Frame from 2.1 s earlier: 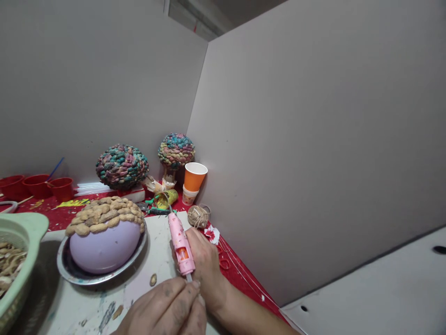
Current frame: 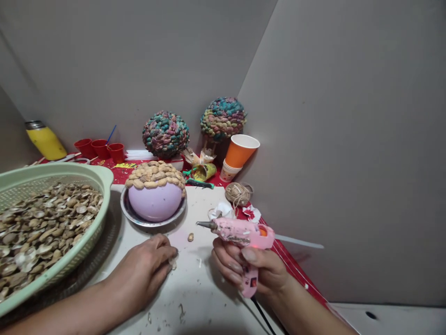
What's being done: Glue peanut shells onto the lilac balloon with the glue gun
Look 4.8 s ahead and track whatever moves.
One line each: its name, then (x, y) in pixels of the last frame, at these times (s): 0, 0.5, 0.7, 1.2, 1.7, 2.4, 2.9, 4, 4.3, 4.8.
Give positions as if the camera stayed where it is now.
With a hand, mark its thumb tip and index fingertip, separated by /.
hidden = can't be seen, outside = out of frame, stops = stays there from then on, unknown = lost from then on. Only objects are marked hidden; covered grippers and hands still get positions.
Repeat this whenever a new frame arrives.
pink glue gun: (244, 236) (232, 240) (225, 243) (231, 248) (240, 269) (232, 272) (230, 268) (229, 266) stops
long translucent glue stick: (298, 242) (327, 273) (306, 299) (314, 308) (310, 308) (297, 310) (294, 308) (291, 308) stops
peanut shell: (172, 263) (182, 249) (198, 255) (204, 266) (180, 237) (184, 238) (184, 235) (180, 229) (179, 228) (179, 226)
left hand: (170, 263)/(179, 269) (189, 253)/(180, 250) (202, 254)/(191, 254) (203, 262)/(197, 258) (175, 236)/(171, 231) (176, 238)/(170, 232) (177, 238)/(166, 224) (171, 231)/(162, 215) stops
right hand: (248, 254)/(248, 265) (220, 260)/(223, 265) (202, 257)/(213, 263) (205, 257)/(214, 262) (213, 283)/(226, 277) (207, 279)/(228, 278) (209, 273)/(228, 274) unknown

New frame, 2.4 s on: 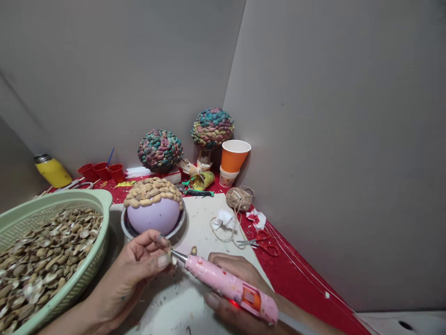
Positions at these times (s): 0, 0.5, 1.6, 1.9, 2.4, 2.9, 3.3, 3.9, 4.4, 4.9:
long translucent glue stick: (298, 327) (295, 324) (292, 325) (292, 325) (291, 326) stops
peanut shell: (172, 257) (173, 253) (171, 247) (170, 246) (169, 244) (169, 243) (170, 243) (173, 246) (171, 243) (169, 244)
left hand: (170, 256)/(166, 250) (171, 256)/(161, 242) (166, 249)/(157, 233) (164, 247)/(156, 232) (165, 245)/(156, 232) (164, 244)/(156, 231) (165, 245)/(157, 232) (168, 249)/(159, 236) (166, 245)/(158, 232) (164, 246)/(155, 231)

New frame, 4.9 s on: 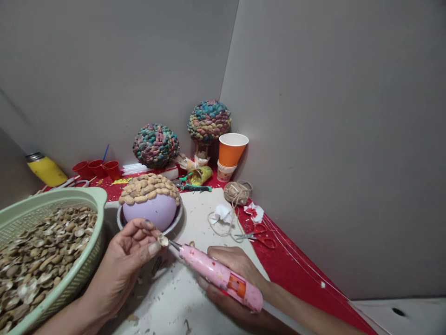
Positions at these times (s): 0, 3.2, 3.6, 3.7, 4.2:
pink glue gun: (220, 276) (215, 238) stops
lilac balloon partly covered in shells: (149, 202) (149, 204) (141, 211) (143, 211) (149, 212)
peanut shell: (163, 241) hidden (76, 278) (76, 259) (125, 207)
right hand: (203, 273)/(223, 287) (159, 177)/(151, 167) (141, 181)/(138, 176) (143, 176)/(139, 176) (145, 180)/(145, 182)

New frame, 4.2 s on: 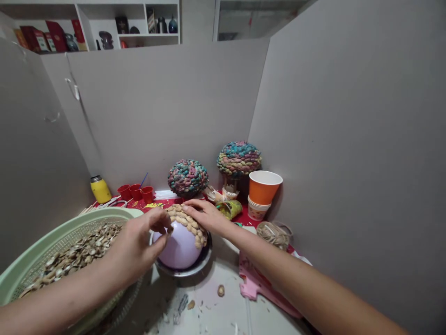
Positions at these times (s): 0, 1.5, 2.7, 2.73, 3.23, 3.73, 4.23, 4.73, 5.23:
pink glue gun: (255, 281) (255, 281) (255, 281) (255, 281) (255, 281) (255, 281) (255, 281) (249, 277) (247, 274)
lilac balloon partly covered in shells: (182, 238) (181, 237) (174, 243) (174, 243) (174, 242) (178, 239) stops
peanut shell: (169, 230) (167, 212) hidden hidden hidden hidden hidden hidden hidden
left hand: (165, 234)/(170, 231) (168, 215)/(172, 213) (179, 211)/(183, 209) (179, 211)/(183, 208) (180, 211)/(184, 209) (180, 209)/(182, 206) (166, 239)/(171, 217) (217, 297)/(227, 299) (220, 291)/(227, 290)
right hand: (182, 207)/(180, 209) (184, 209)/(181, 209) (185, 230)/(183, 234) (185, 230)/(183, 234) (191, 233)/(186, 235) (205, 240)/(194, 228) (263, 288)/(258, 276) (266, 298)/(255, 276) (282, 305)/(246, 265)

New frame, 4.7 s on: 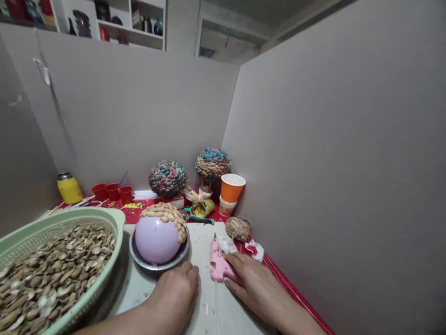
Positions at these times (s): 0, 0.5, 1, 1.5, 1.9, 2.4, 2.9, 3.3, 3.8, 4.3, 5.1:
pink glue gun: (219, 262) (218, 261) (257, 242) (249, 243) (246, 254) (236, 264) (325, 238) (310, 228) (361, 219) (282, 257) (234, 278)
long translucent glue stick: hidden hidden (370, 322) (377, 330) (350, 308) (331, 331) (439, 327) (413, 310) outside outside outside
peanut shell: (196, 275) (196, 272) (199, 270) (200, 278) hidden hidden hidden hidden hidden hidden (210, 279)
crumpled white tissue: (228, 246) (228, 246) (231, 233) (231, 239) (216, 250) (208, 264) (228, 260) (237, 274) (245, 274) (231, 261) (231, 261)
left hand: (193, 284)/(201, 285) (196, 278)/(201, 277) (202, 279)/(199, 271) (206, 286)/(200, 279) (203, 283)/(200, 267) (214, 268)/(203, 277) (222, 248)/(220, 246) (229, 249)/(229, 248) (248, 268)/(245, 265) (205, 236)/(224, 259) (214, 281)/(212, 274)
right hand: (231, 279)/(223, 262) (242, 283)/(217, 254) (248, 254)/(242, 240) (239, 251)/(244, 256) (232, 262)/(231, 269) (222, 272)/(224, 281) (287, 235)/(285, 235) (275, 227)/(274, 228) (303, 213)/(303, 213) (246, 255)/(243, 262) (211, 286)/(210, 283)

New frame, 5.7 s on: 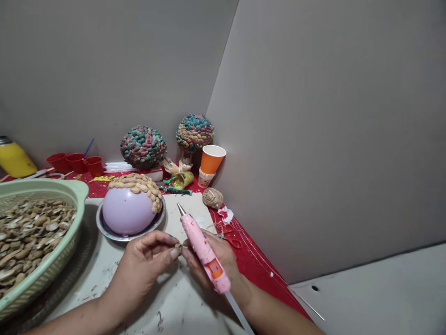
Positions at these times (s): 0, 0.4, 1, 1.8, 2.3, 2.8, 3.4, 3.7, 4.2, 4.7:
pink glue gun: (204, 253) (201, 254) (205, 250) (220, 243) (208, 240) (207, 244) (208, 237) (204, 241) (200, 249) (203, 248)
long translucent glue stick: (240, 313) (236, 313) (241, 310) (277, 310) (268, 311) (255, 302) (263, 294) (253, 299) (241, 306) (252, 307)
peanut shell: (179, 248) (179, 249) (179, 245) (177, 243) (180, 246) (182, 257) (180, 246) (177, 245) (179, 251) (180, 254)
left hand: (181, 252)/(175, 247) (181, 249)/(175, 247) (176, 244)/(172, 243) (173, 243)/(170, 239) (179, 249)/(175, 243) (182, 252)/(177, 249) (178, 246)/(169, 235) (180, 250)/(171, 241) (179, 255)/(176, 247) (179, 257)/(174, 246)
right hand: (185, 252)/(189, 260) (185, 253)/(193, 263) (183, 253)/(184, 250) (189, 249)/(190, 256) (183, 249)/(184, 248) (184, 250)/(184, 252) (184, 246)/(186, 246) (183, 249)/(184, 250) (181, 252)/(187, 258) (185, 254)/(191, 263)

